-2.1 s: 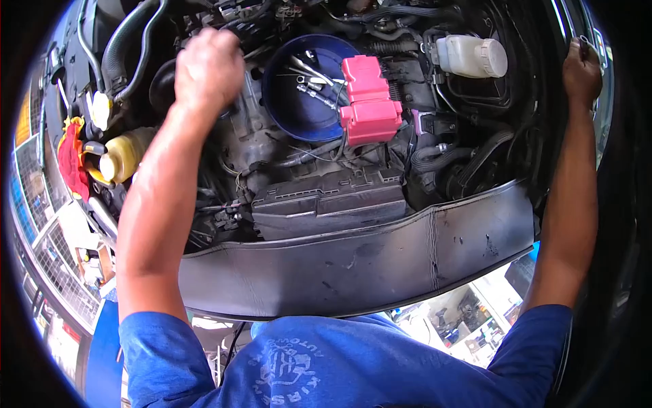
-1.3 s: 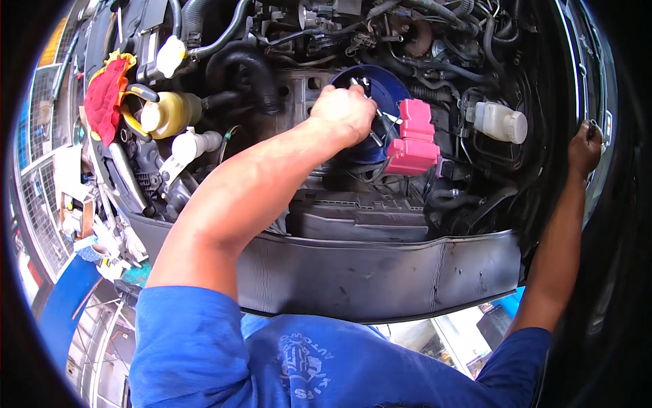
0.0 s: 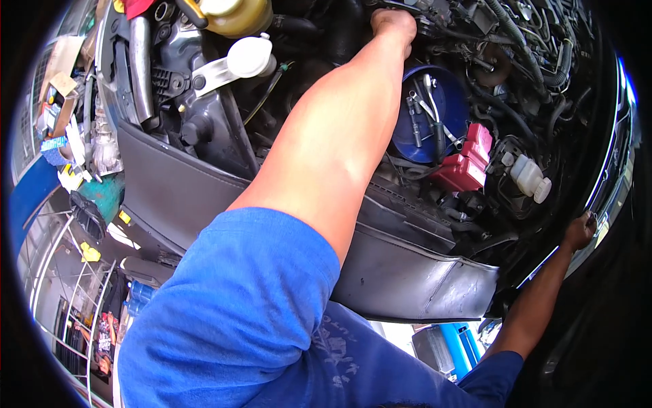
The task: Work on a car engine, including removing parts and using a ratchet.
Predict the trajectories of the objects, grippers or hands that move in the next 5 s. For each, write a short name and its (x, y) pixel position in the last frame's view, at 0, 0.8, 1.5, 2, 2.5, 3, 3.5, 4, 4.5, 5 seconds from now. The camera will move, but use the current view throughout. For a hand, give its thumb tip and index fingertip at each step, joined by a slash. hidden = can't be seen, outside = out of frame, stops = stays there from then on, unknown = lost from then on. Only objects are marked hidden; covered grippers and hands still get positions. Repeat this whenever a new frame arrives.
left hand: (401, 10)/(398, 9) (412, 18)/(406, 20) (405, 0)/(402, 2) (406, 2)/(407, 1) (410, 5)/(410, 4) (421, 90)/(419, 82) (423, 154)/(424, 145) (424, 142)/(424, 135) (430, 148)/(426, 139) outside

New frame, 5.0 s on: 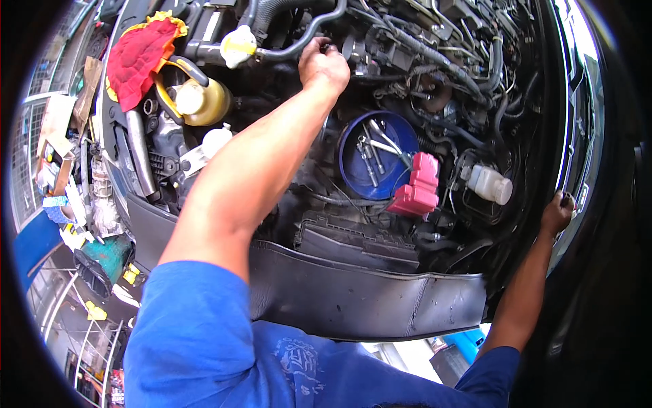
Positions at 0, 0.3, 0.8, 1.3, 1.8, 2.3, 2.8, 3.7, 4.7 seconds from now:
left hand: (331, 48)/(327, 44) (330, 41)/(322, 37) (358, 55)/(354, 52) (345, 37)/(348, 42) (343, 38)/(336, 36) (338, 44)/(324, 39) (342, 39)/(342, 41) (340, 37)/(337, 39) (340, 36)/(337, 45)

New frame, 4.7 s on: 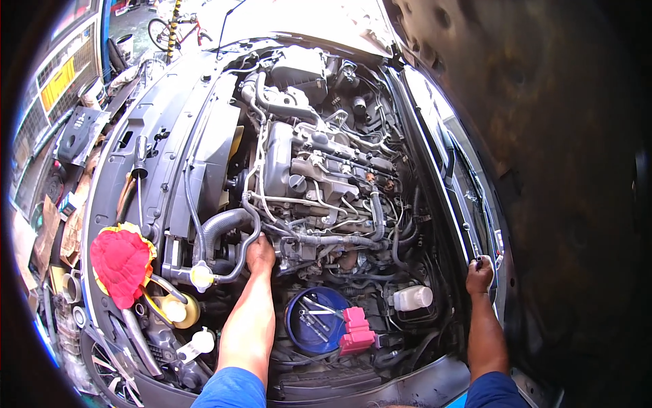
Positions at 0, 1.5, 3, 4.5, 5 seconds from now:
small metal socket: (479, 263) (477, 263) hidden (372, 396) (366, 402)
left hand: (261, 233)/(260, 239) (265, 229)/(266, 233) (305, 287)/(290, 277) outside outside
right hand: (474, 262)/(478, 259) (474, 261)/(477, 259) (477, 246)/(485, 244) (363, 404)/(367, 390) outside/(362, 397)

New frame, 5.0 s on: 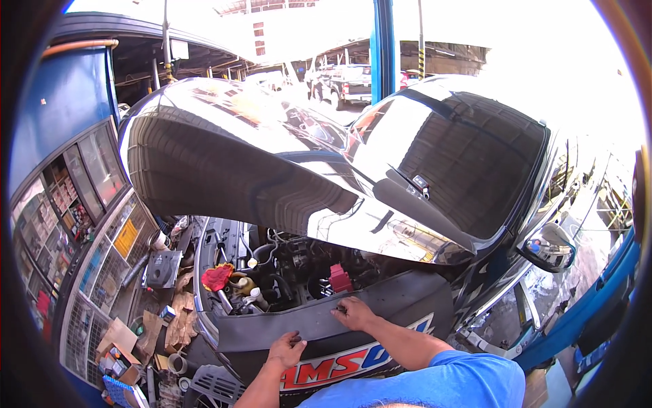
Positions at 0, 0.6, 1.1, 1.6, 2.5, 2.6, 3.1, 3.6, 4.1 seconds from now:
small dark metal bolt: (295, 339) (278, 349) (294, 337) (309, 325) (270, 315) (270, 315) (266, 317) (265, 316) (261, 315)
left hand: (304, 342)/(296, 333) (283, 352)/(278, 338) (295, 336)/(303, 315) (316, 332)/(317, 318) (276, 314)/(270, 308) (277, 315)/(271, 309) (273, 317)/(268, 311) (271, 315)/(266, 309) (266, 314)/(262, 308)

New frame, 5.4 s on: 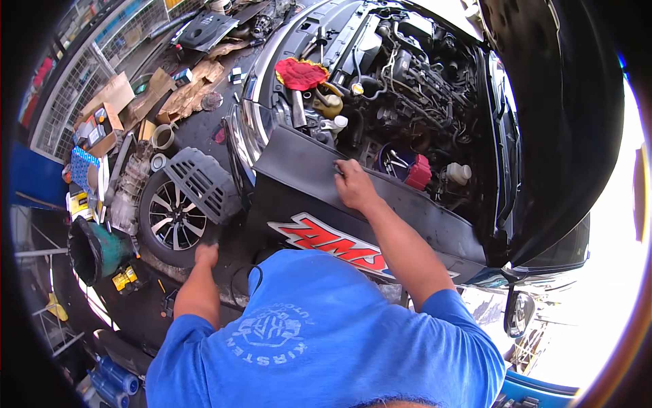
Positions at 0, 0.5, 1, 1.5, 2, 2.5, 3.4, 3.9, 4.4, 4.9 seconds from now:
small metal socket: (338, 169) (320, 112) hidden hidden hidden hidden hidden hidden hidden hidden
left hand: (218, 245)/(210, 245) (210, 280)/(209, 282) (216, 324)/(217, 326) (234, 335)/(233, 339) (299, 370)/(302, 371) (289, 389)/(295, 389) (308, 399)/(310, 398) outside outside unknown
right hand: (339, 176)/(338, 163) (317, 119)/(324, 111) (313, 103)/(312, 99) (313, 93)/(316, 87) (227, 186)/(222, 178) (238, 238)/(235, 231) (203, 356)/(198, 350) outside outside unknown

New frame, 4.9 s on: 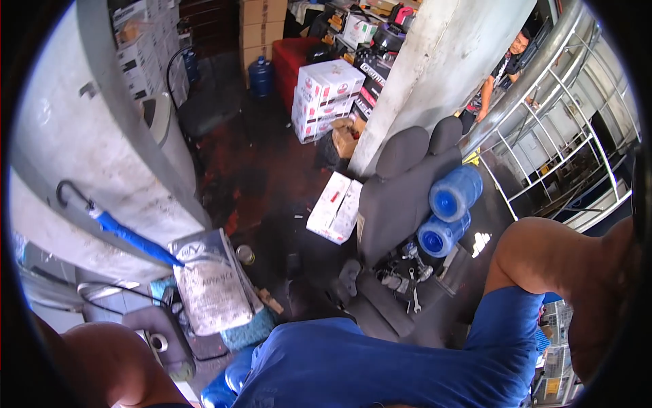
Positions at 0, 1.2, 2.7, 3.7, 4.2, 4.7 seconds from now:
left hand: (72, 335)/(56, 288) outside (403, 55)/(405, 50) (429, 79)/(432, 79) (414, 50)/(416, 51) (380, 64)/(382, 66)

